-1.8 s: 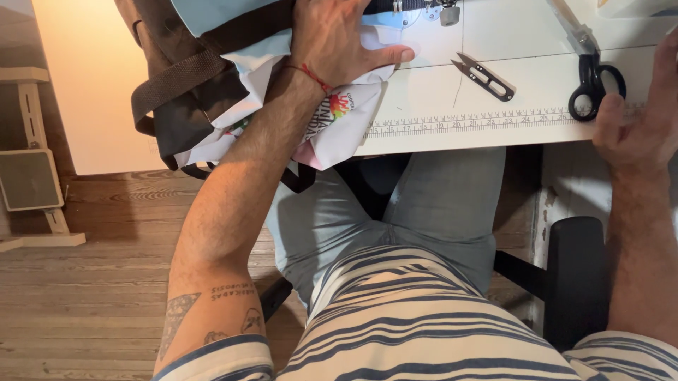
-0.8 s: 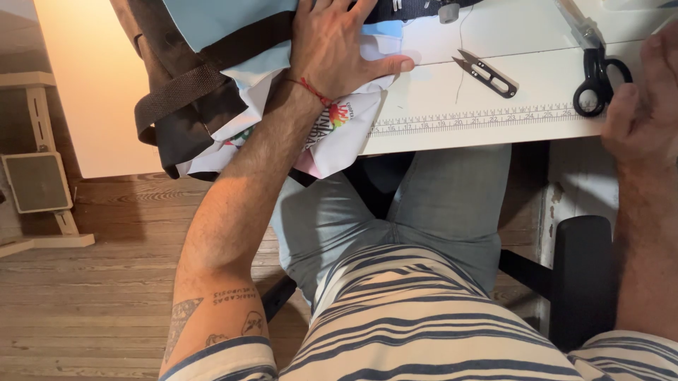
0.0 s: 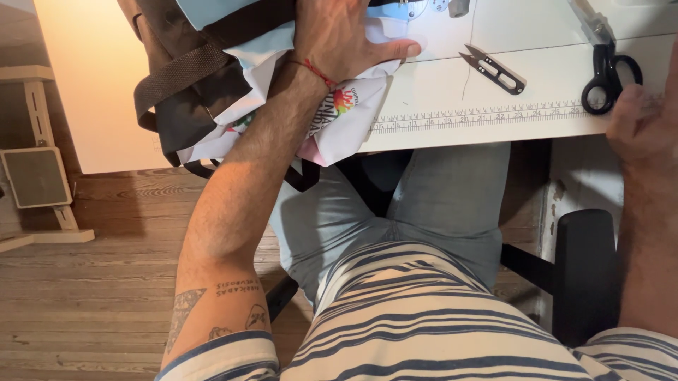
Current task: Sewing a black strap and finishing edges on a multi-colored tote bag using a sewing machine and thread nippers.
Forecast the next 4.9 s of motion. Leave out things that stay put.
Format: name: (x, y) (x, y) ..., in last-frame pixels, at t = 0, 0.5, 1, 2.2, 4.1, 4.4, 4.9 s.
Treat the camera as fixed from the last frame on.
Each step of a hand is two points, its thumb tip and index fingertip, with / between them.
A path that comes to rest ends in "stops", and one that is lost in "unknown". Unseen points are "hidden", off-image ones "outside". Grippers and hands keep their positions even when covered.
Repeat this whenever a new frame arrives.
multi-colored tote bag with black straps: (255, 31) (256, 31) (254, 32) (261, 35) (272, 29) (264, 39) (245, 43)
right hand: (627, 89)/(669, 48) (641, 82)/(664, 41) (631, 88)/(663, 54) (637, 90)/(665, 48) outside (640, 63)/(649, 54) (479, 63)/(489, 10)

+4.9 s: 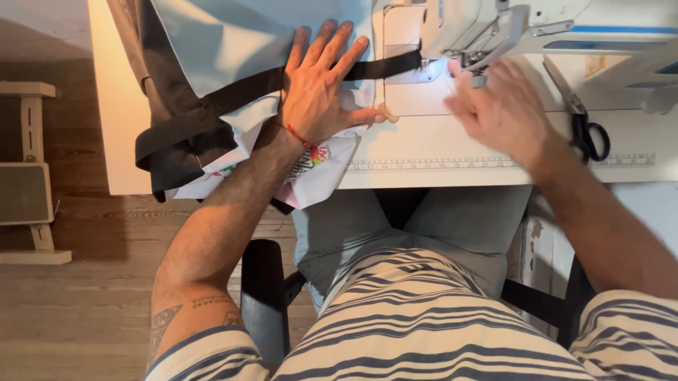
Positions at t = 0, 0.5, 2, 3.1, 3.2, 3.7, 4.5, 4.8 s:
multi-colored tote bag with black straps: (244, 69) (210, 88) (190, 85) (194, 78) (195, 78) (196, 78) (192, 79) (187, 80)
black thread nippers: (447, 121) (447, 121) (295, 33) (303, 22) (306, 26) (304, 17) outside outside
left hand: (380, 122)/(362, 39) (358, 96)/(321, 26) (329, 76)/(293, 37) (331, 77)/(294, 38) (330, 78)/(294, 38) (330, 78)/(294, 39) (327, 78)/(293, 38) (319, 66)/(290, 41)
right hand: (446, 107)/(455, 64) (484, 89)/(494, 78) (363, 93)/(373, 72) (376, 85)/(381, 63) (375, 86)/(383, 63) (376, 74)/(382, 53) (367, 68)/(375, 48) (356, 63)/(366, 56)

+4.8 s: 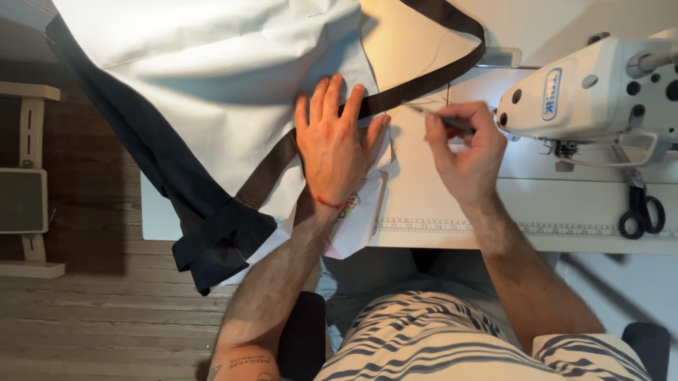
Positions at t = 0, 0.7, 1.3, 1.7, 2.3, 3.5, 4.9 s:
multi-colored tote bag with black straps: (228, 111) (233, 124) (233, 124) (233, 124) (257, 116) (255, 137) (273, 118)
black thread nippers: (443, 119) (459, 183) (372, 115) (407, 107) (452, 151) (413, 166) (424, 116)
left hand: (388, 118)/(358, 87) (376, 62)/(372, 67) (324, 45)/(337, 41) (329, 58)/(345, 59) (403, 150)/(380, 144) (369, 156)/(367, 154) (388, 202)/(372, 184)
right hand: (429, 119)/(441, 112) (450, 184)/(458, 172) (374, 123)/(384, 111) (409, 119)/(409, 116) (453, 157)/(454, 151) (423, 149)/(417, 179) (391, 133)/(423, 132)

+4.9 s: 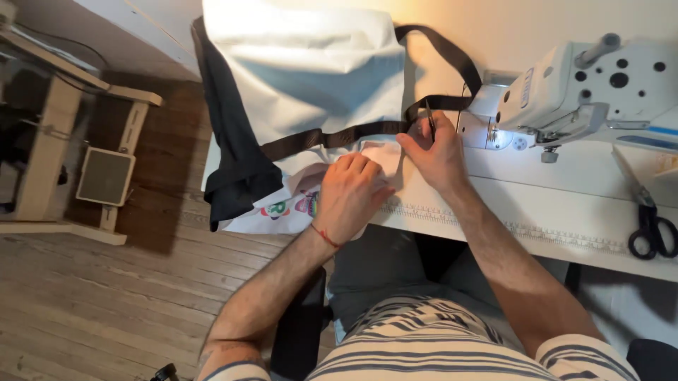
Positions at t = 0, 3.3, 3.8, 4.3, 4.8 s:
multi-colored tote bag with black straps: (302, 116) (336, 108) (281, 105) (271, 120) (271, 126)
black thread nippers: (431, 122) hidden (396, 82) (373, 71) (379, 60)
left hand: (390, 191)/(377, 172) (427, 117)/(426, 107) (349, 120)/(343, 109) (331, 106)/(325, 105) (325, 109)/(318, 103)

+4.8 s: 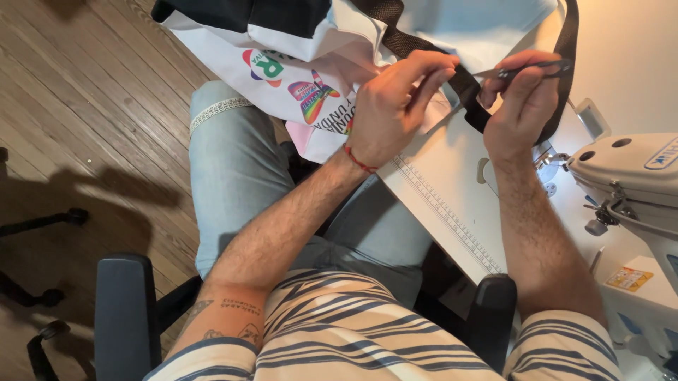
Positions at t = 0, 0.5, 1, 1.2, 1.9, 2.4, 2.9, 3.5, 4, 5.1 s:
multi-colored tote bag with black straps: (371, 42) (383, 33) (367, 14) (370, 4) (372, 16) (400, 16) (457, 96) (472, 106) (479, 104) (437, 113)
black thread nippers: (524, 71) (536, 58) (576, 57) (538, 101) (497, 102) (518, 117) (638, 122) (607, 100) (662, 124) (481, 192)
left hand: (448, 77)/(447, 64) (457, 128)/(448, 107) (443, 45)/(439, 58) (436, 31)/(429, 42) (384, 7)/(410, 38) (469, 128)/(450, 69) (493, 118)/(516, 80) (520, 138)/(536, 121) (475, 134)/(495, 128) (438, 222)/(464, 215)
right hand: (527, 72)/(505, 70) (544, 53)/(524, 59) (555, 52)/(557, 34) (520, 96)/(522, 86) (463, 99)/(488, 94) (480, 120)/(512, 115) (578, 104)/(629, 111) (546, 90)/(603, 102) (660, 143)/(656, 108) (485, 206)/(493, 197)

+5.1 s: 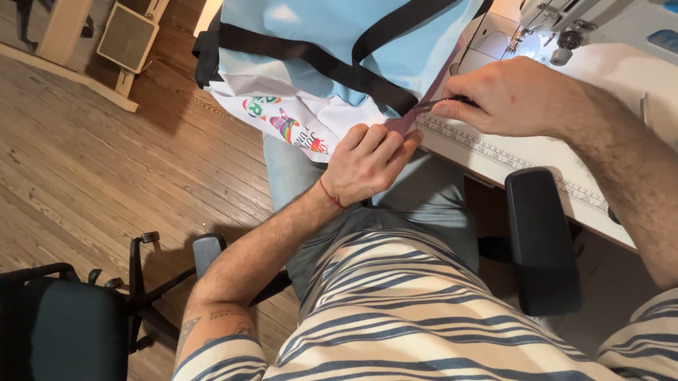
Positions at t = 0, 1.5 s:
black thread nippers: (436, 104) (448, 93)
left hand: (400, 147)/(414, 128) (384, 218)/(386, 215)
right hand: (442, 113)/(454, 103) (428, 134)/(431, 111)

